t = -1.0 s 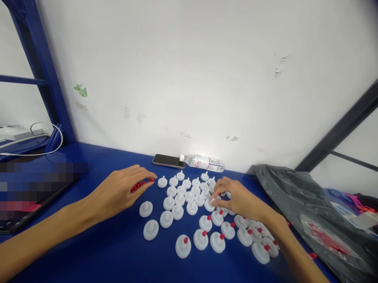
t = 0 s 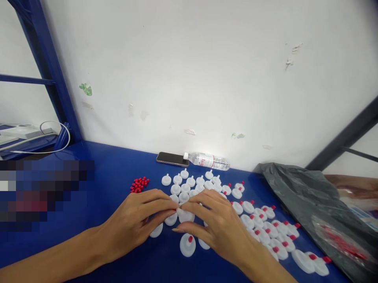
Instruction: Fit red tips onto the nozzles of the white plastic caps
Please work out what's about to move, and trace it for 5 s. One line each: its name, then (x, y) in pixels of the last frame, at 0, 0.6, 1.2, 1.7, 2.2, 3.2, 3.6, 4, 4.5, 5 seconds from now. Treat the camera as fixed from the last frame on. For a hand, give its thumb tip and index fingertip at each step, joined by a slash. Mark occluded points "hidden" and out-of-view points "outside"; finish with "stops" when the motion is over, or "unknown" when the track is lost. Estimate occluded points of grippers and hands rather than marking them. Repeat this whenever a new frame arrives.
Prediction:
white plastic nozzle cap: (185, 213) (184, 210) (178, 212) (212, 189) (217, 203) (215, 205) stops
white plastic nozzle cap: hidden hidden hidden hidden hidden (212, 185) (210, 184) (186, 208) (184, 210) (177, 214)
small red tip: (173, 203) (174, 207) (171, 213) (214, 183) (219, 196) (218, 200) stops
small red tip: hidden hidden hidden hidden hidden hidden hidden (171, 200) (175, 207) (168, 211)
left hand: (171, 211)/(180, 207) (170, 209)/(178, 206) (162, 210)/(172, 217) (140, 195)/(139, 198) (133, 200)/(134, 204) unknown
right hand: (176, 228)/(180, 210) (179, 224)/(180, 203) (176, 228)/(171, 208) (213, 185)/(215, 184) (217, 197)/(218, 201) (215, 182)/(214, 184) (212, 182)/(210, 182) (182, 219)/(184, 200) (178, 229)/(179, 204) (177, 227)/(174, 204)

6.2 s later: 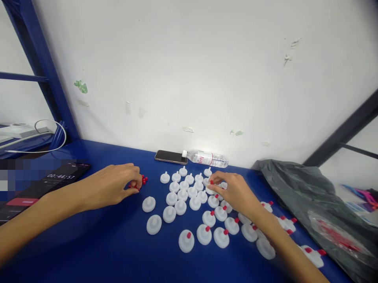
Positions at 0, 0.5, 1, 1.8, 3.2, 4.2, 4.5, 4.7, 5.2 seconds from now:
white plastic nozzle cap: hidden (216, 181) (214, 173) (190, 214) (202, 187) (218, 181) (216, 186) stops
small red tip: hidden hidden hidden (178, 216) (194, 182) (217, 176) hidden hidden hidden
left hand: (137, 189)/(136, 192) (137, 189)/(136, 191) (153, 185)/(153, 187) (173, 215)/(184, 214) (154, 182)/(161, 176) (142, 184)/(140, 188) (145, 181)/(142, 186) (146, 180)/(145, 184) (148, 180)/(155, 169)
right hand: (209, 184)/(210, 183) (217, 175)/(216, 178) (220, 169)/(219, 172) (174, 239)/(184, 211) (198, 188)/(194, 179) (216, 177)/(216, 178) (219, 179)/(218, 179) (220, 180)/(219, 180) (216, 177)/(212, 178)

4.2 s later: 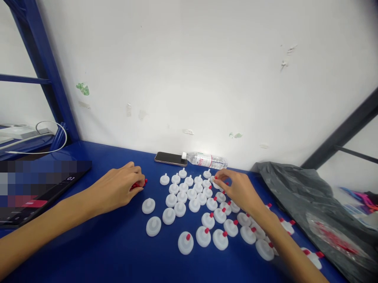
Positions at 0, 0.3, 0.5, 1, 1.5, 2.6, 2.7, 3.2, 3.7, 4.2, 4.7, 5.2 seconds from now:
white plastic nozzle cap: hidden hidden hidden (214, 179) (214, 175) (179, 210) (179, 210) (192, 191) (224, 174) (218, 178) hidden hidden
small red tip: hidden hidden hidden hidden (154, 182) (169, 205) (169, 208) (185, 185) (227, 169) hidden hidden hidden
left hand: (142, 185)/(140, 190) (145, 183)/(142, 188) (146, 181)/(145, 185) (148, 181)/(155, 171) (155, 185)/(161, 180) (167, 208)/(172, 207) (163, 209)/(172, 211) (163, 193)/(170, 188) (147, 181)/(146, 184) (145, 184)/(146, 187) (150, 178)/(149, 181) (158, 187)/(163, 184)
right hand: (215, 179)/(215, 181) (218, 181)/(217, 182) (219, 182)/(219, 182) (215, 179)/(211, 180) (213, 179)/(210, 176) (187, 216)/(177, 218) (189, 218)/(176, 224) (195, 197)/(183, 179) (225, 170)/(223, 170) (222, 175)/(219, 178) (212, 180)/(211, 180) (206, 187)/(204, 188)

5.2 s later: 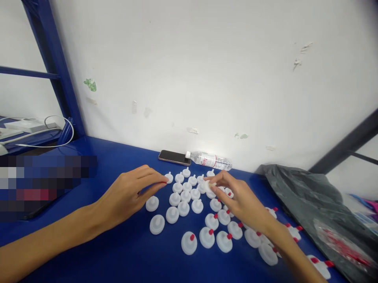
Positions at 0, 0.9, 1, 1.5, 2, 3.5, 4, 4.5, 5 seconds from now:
white plastic nozzle cap: (210, 189) (188, 208) (188, 211) (179, 213) (213, 190) hidden hidden hidden hidden
white plastic nozzle cap: (197, 206) (197, 206) (197, 206) (197, 206) (197, 206) (203, 198) (201, 202) (200, 201) (191, 211)
small red tip: (165, 183) (176, 206) (175, 208) (172, 214) (211, 182) hidden hidden hidden hidden
left hand: (163, 185)/(168, 182) (174, 208)/(180, 205) (170, 209)/(179, 210) (166, 211)/(176, 219) (150, 177)/(148, 182) (154, 182)/(158, 180) (155, 180)/(164, 182) (159, 181)/(162, 183) (176, 211)/(185, 209)
right hand: (212, 188)/(209, 188) (184, 221)/(181, 197) (184, 222)/(180, 200) (184, 220)/(174, 205) (211, 184)/(211, 185) (202, 198)/(200, 198) (196, 205)/(192, 203) (191, 211)/(193, 196) (182, 225)/(186, 205)

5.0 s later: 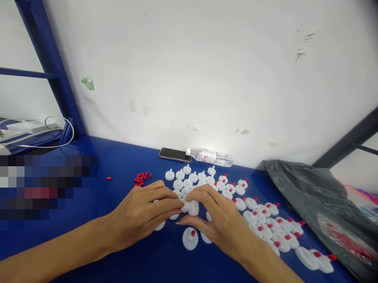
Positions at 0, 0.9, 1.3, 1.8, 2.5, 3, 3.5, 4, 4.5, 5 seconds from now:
white plastic nozzle cap: (191, 207) (192, 196) (204, 196) (203, 205) hidden hidden hidden hidden hidden hidden
white plastic nozzle cap: (184, 205) (184, 205) (184, 205) (184, 205) (184, 205) (190, 202) (185, 206) (185, 203) (184, 207) (196, 195)
small red tip: (165, 182) (182, 195) (205, 190) (203, 199) hidden hidden hidden hidden hidden hidden
small red tip: (109, 178) (109, 178) (109, 178) hidden hidden hidden hidden (176, 199) (176, 206) (188, 197)
left hand: (176, 208)/(185, 206) (171, 194)/(178, 189) (112, 163)/(123, 166) (111, 167)/(111, 179) (149, 172)/(157, 170) (171, 196)/(175, 198) (179, 211)/(186, 210) (175, 199)/(179, 199) (164, 203)/(177, 209) (159, 174)/(167, 170)
right hand: (182, 221)/(185, 201) (188, 204)/(186, 192) (201, 191)/(204, 192) (198, 203)/(200, 201) (188, 219)/(178, 208) (194, 204)/(187, 198) (187, 210)/(181, 189) (183, 210)/(181, 189) (186, 213)/(177, 196) (194, 199)/(185, 195)

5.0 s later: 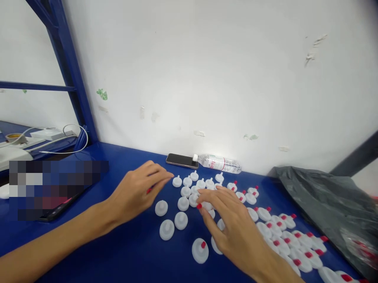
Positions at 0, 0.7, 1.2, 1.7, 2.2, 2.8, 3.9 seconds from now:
white plastic nozzle cap: (206, 204) (196, 220) stops
white plastic nozzle cap: (181, 220) (181, 220) (181, 220) (195, 212) (195, 212) (194, 215) (182, 214)
small red tip: (199, 206) (197, 217) hidden hidden hidden hidden hidden
small red tip: hidden hidden hidden (179, 202) (179, 206) (179, 210) hidden
left hand: (168, 180)/(176, 177) (152, 188)/(151, 189) (159, 183)/(158, 186) (178, 203)/(184, 202) (181, 207)/(187, 207) (182, 213)/(184, 209) (168, 202)/(184, 208)
right hand: (203, 208)/(195, 203) (197, 218)/(194, 217) (190, 240)/(178, 228) (198, 222)/(190, 222) (198, 224)/(198, 222) (198, 225)/(195, 223) (203, 214)/(195, 210)

